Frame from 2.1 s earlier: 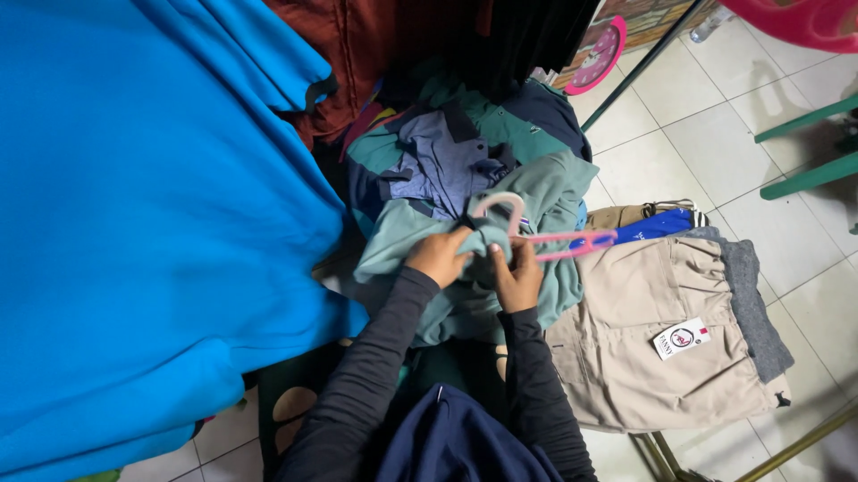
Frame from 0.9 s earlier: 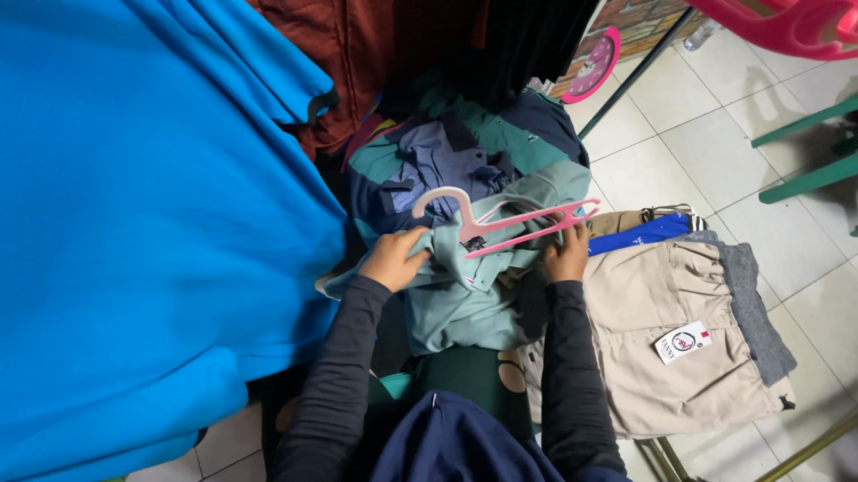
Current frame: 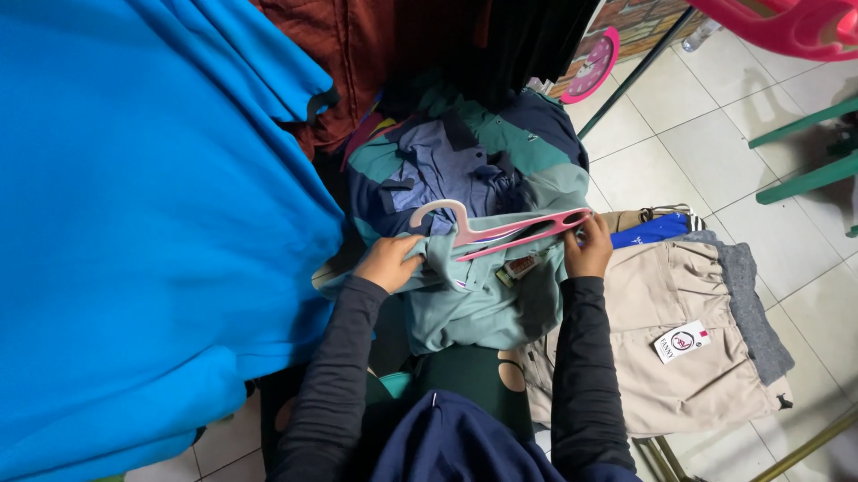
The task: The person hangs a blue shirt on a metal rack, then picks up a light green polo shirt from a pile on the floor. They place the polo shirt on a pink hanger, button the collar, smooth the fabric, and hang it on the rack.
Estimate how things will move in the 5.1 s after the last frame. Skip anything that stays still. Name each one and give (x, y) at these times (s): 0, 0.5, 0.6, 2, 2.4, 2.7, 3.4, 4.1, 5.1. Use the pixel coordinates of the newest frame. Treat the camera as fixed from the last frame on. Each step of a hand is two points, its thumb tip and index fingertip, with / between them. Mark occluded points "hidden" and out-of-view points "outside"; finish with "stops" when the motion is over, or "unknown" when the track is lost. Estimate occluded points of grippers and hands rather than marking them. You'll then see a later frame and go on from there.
light green polo shirt: (476, 288) (476, 287) (475, 288) (472, 289) (475, 291) (481, 291) (488, 291) (487, 261) (486, 262)
pink plastic hanger: (466, 241) (469, 232) (472, 225) (480, 232) (490, 241) (503, 240) (519, 249) (500, 184) (486, 196)
left hand: (420, 257)/(427, 239) (417, 255)/(424, 232) (422, 251)/(427, 227) (433, 250)/(441, 237) (433, 255)/(450, 240) (424, 256)/(443, 237) (424, 252)/(419, 246) (446, 174)/(433, 152) (475, 255)/(475, 247)
right hand: (570, 228)/(579, 210) (571, 237)/(579, 215) (553, 245)/(556, 219) (533, 230)/(529, 202) (537, 239)/(531, 229) (563, 248)/(560, 236) (582, 263)/(583, 250) (558, 188)/(561, 160) (546, 241)/(556, 219)

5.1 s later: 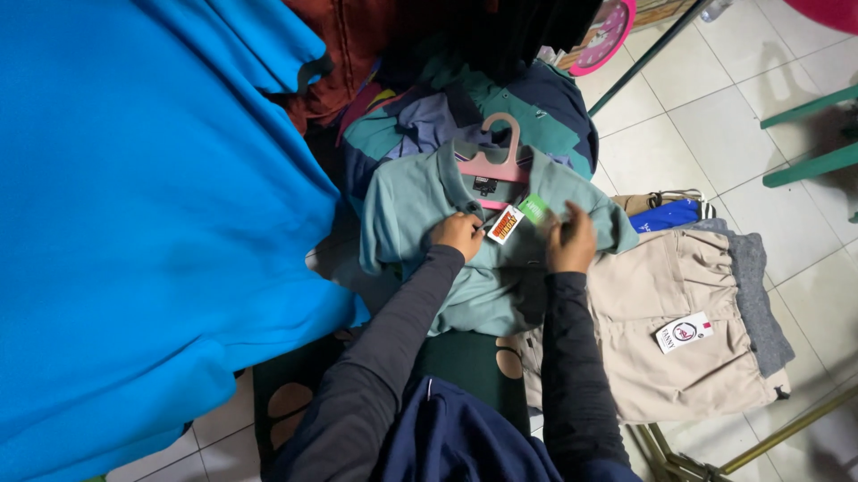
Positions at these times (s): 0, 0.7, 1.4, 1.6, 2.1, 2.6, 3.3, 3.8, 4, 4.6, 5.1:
right hand: (554, 225)/(566, 202) (482, 241)/(488, 235) (471, 241)/(488, 239) (471, 243)/(486, 239) (484, 242)/(490, 239) (486, 242)/(491, 240) (486, 242)/(483, 234) (482, 242)/(488, 239) stops

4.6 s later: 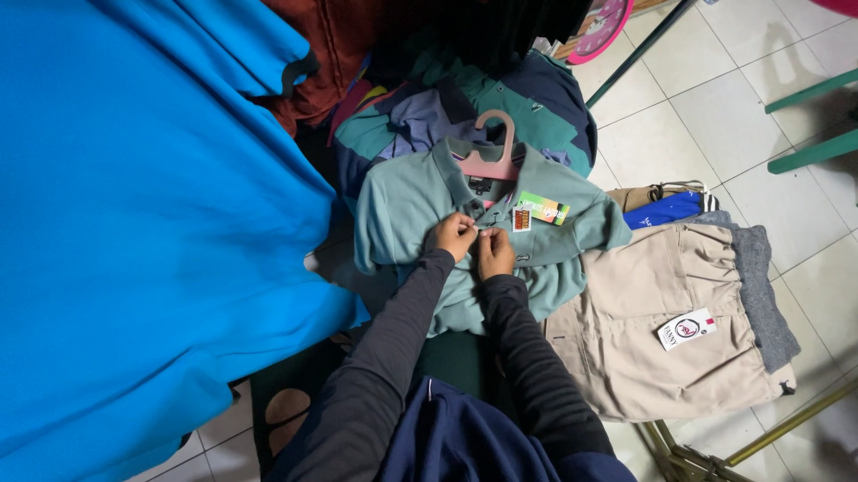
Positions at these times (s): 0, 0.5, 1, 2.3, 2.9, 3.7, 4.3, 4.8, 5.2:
left hand: (475, 229)/(472, 225) (474, 233)/(472, 223) (472, 232)/(469, 223) (470, 241)/(474, 231) (478, 215)/(480, 201) (480, 227)/(479, 222) stops

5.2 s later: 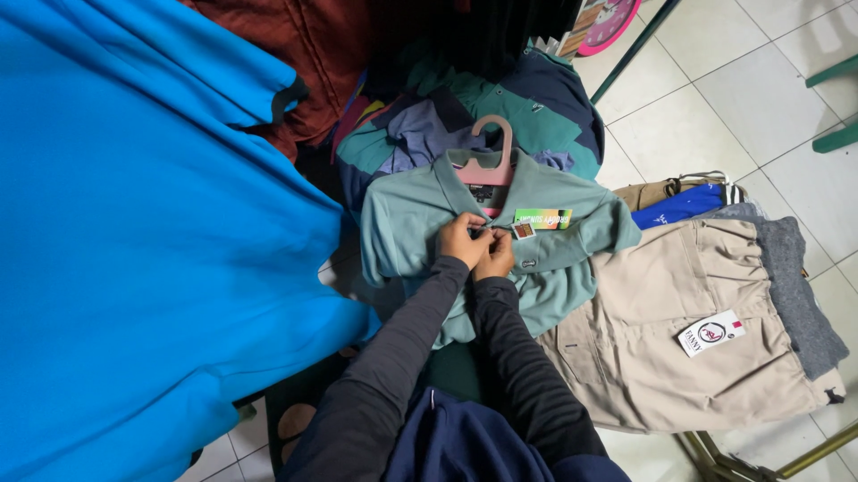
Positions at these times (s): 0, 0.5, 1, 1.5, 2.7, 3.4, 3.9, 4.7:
left hand: (489, 233)/(483, 223) (480, 228)/(478, 223) (475, 227)/(467, 217) (477, 229)/(471, 223) (464, 231)/(478, 210) stops
right hand: (488, 230)/(490, 234) (484, 231)/(488, 232) (485, 229)/(486, 230) (485, 229)/(487, 228) (473, 240)/(479, 217) (476, 238)/(495, 211) (494, 227)/(515, 195) (483, 238)/(486, 212)

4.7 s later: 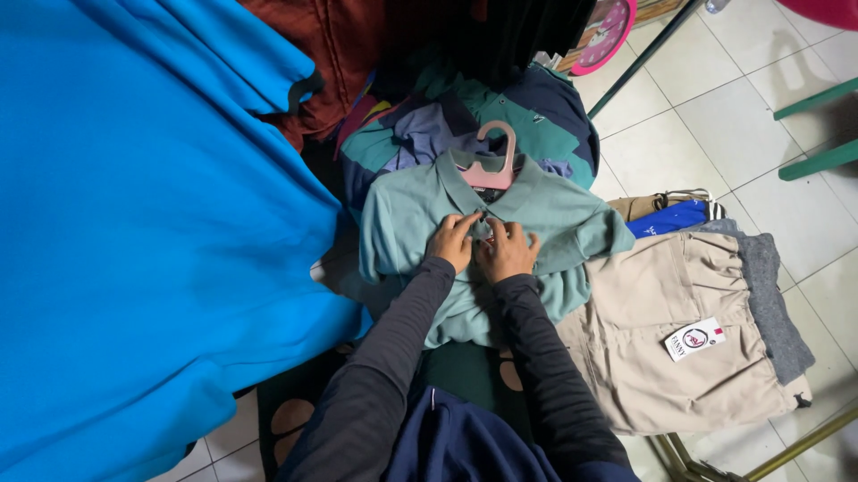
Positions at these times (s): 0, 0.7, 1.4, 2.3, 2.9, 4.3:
left hand: (466, 233)/(479, 215) (466, 235)/(481, 213) (467, 236)/(481, 215) (469, 238)/(478, 211) (484, 240)/(461, 195) (465, 233)/(432, 182)
right hand: (485, 244)/(491, 219) (485, 250)/(500, 224) (481, 265)/(507, 232) (499, 237)/(515, 209) (492, 235)/(519, 197) (506, 230)/(549, 196)

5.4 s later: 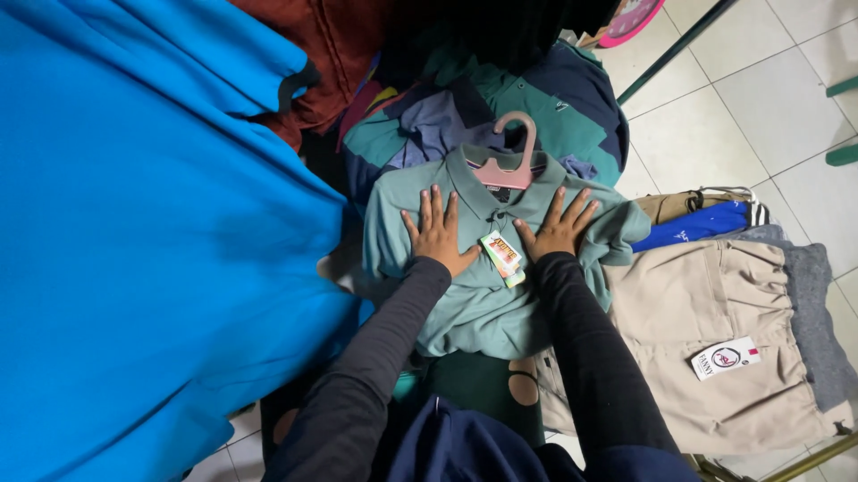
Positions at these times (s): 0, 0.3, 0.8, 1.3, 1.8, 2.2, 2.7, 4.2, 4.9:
left hand: (475, 246)/(453, 193) (472, 246)/(453, 191) (475, 242)/(453, 187) (480, 270)/(453, 209) (482, 265)/(454, 211) (535, 289)/(534, 264) (505, 276)/(486, 220) (471, 249)/(451, 191) (467, 236)/(442, 184)
right hand: (513, 222)/(562, 186) (513, 221)/(560, 186) (512, 252)/(543, 213) (540, 249)/(541, 221) (539, 251)/(531, 237) (533, 245)/(531, 233) (530, 245)/(529, 231) (569, 219)/(588, 177) (562, 229)/(589, 192)

